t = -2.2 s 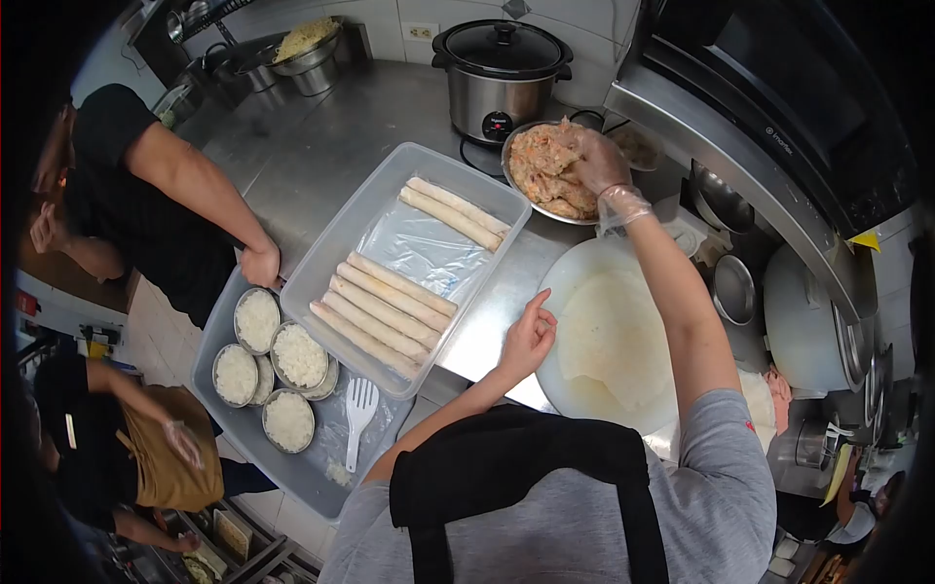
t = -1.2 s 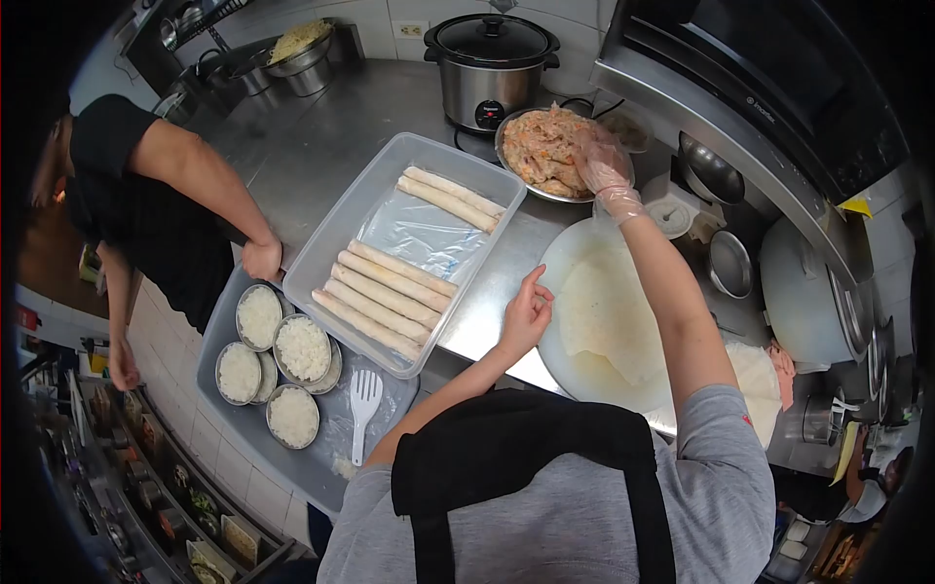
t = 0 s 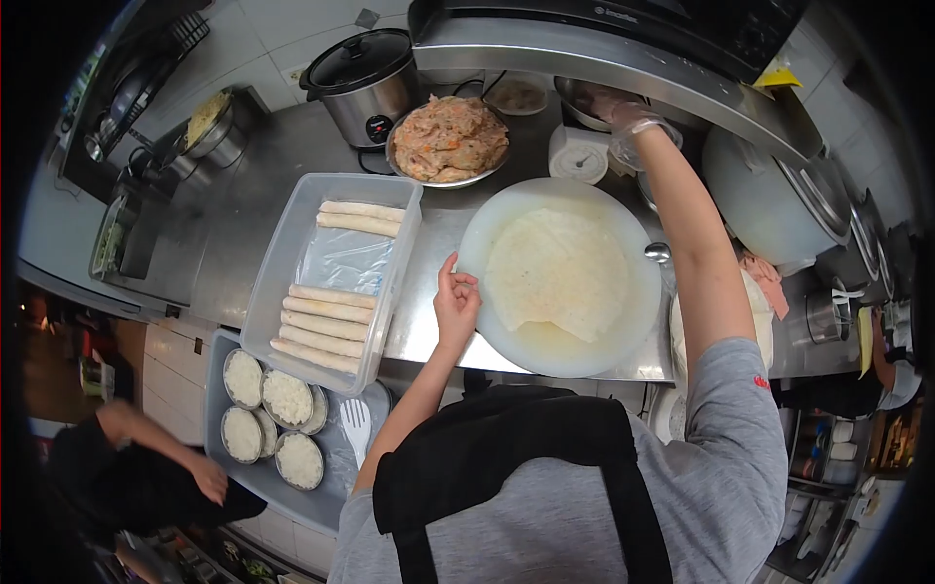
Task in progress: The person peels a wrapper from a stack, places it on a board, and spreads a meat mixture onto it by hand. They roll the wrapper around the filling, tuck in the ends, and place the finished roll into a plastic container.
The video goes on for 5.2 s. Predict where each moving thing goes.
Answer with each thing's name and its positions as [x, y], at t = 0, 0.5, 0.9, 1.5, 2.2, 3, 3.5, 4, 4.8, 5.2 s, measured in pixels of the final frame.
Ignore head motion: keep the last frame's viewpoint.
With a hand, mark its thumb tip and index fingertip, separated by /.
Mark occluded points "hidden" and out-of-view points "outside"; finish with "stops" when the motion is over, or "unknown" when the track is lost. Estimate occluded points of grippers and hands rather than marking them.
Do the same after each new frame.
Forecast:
portion of meat filling: hidden [596, 107] [596, 107] [729, 263] [796, 443] [797, 529] [818, 493] [811, 348] [556, 279] [555, 280]
left hand: [474, 288]/[454, 254] [476, 290]/[451, 254] [476, 289]/[450, 254] [476, 292]/[454, 256] [608, 281]/[609, 236] [647, 309]/[657, 285] [697, 336]/[706, 318] [612, 287]/[616, 271] [510, 348]/[515, 323] [536, 350]/[543, 328]
right hand: [581, 97]/[585, 74] [619, 90]/[620, 71] [611, 90]/[612, 71] [667, 78]/[641, 74] [807, 453]/[814, 437] [804, 540]/[803, 538] [828, 499]/[830, 490] [829, 358]/[826, 348] [572, 227]/[569, 218] [547, 289]/[556, 269]

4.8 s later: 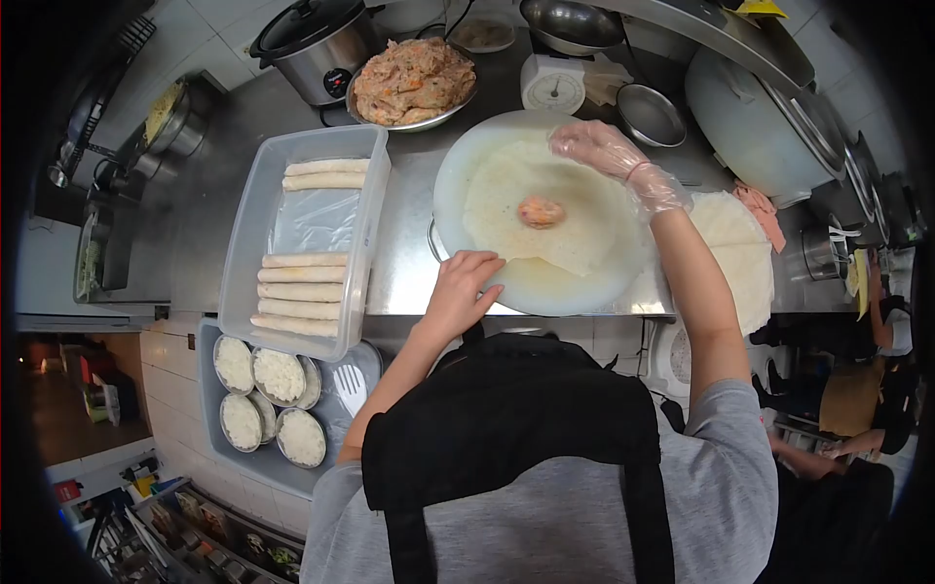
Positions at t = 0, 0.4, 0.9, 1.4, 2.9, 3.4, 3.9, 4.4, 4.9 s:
portion of meat filling: [541, 212] [540, 213] [534, 209] [531, 211] [501, 208] [491, 210] [492, 209] [488, 210] [497, 211]
left hand: [497, 289]/[500, 262] [526, 289]/[532, 265] [524, 291]/[533, 264] [512, 279]/[512, 248] [505, 273]/[500, 246] [494, 241]/[472, 198] [496, 244]/[471, 198] [496, 247]/[456, 182] [496, 244]/[456, 179]
right hand: [552, 155]/[548, 146] [532, 223]/[540, 202] [529, 226]/[533, 192] [545, 241]/[540, 187] [496, 222]/[500, 205] [515, 250]/[494, 207] [497, 217]/[501, 204] [489, 227]/[485, 197] [507, 223]/[507, 210]

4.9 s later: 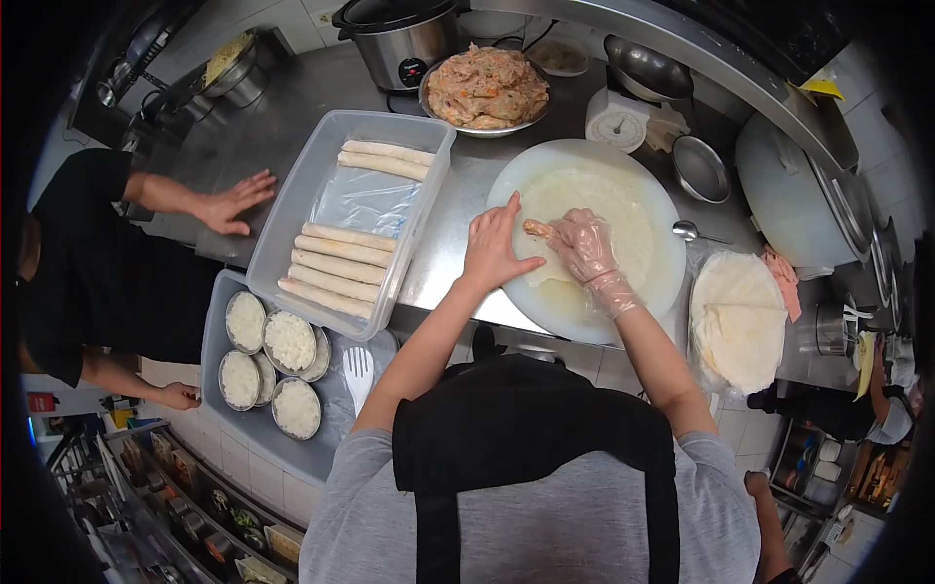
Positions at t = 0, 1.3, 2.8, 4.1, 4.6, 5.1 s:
portion of meat filling: [546, 231] [546, 230] [554, 235] [565, 238] stops
right hand: [553, 244]/[555, 232] [564, 245]/[563, 223] [567, 253]/[573, 231] [596, 254]/[595, 235] [598, 263]/[605, 244] [601, 265]/[605, 240]

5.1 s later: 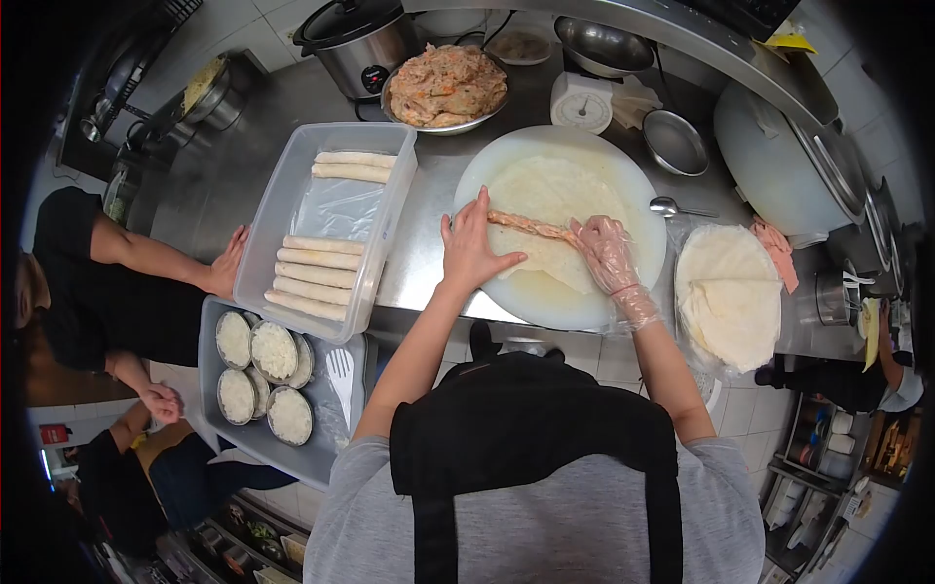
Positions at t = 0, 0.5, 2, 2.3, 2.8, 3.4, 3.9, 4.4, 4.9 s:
right hand: [576, 250]/[578, 224] [578, 252]/[583, 230] [584, 250]/[586, 233] [538, 235]/[543, 223] [514, 230]/[523, 217] [596, 250]/[597, 230] [529, 228]/[535, 222] [503, 223]/[509, 214] [605, 253]/[605, 241]

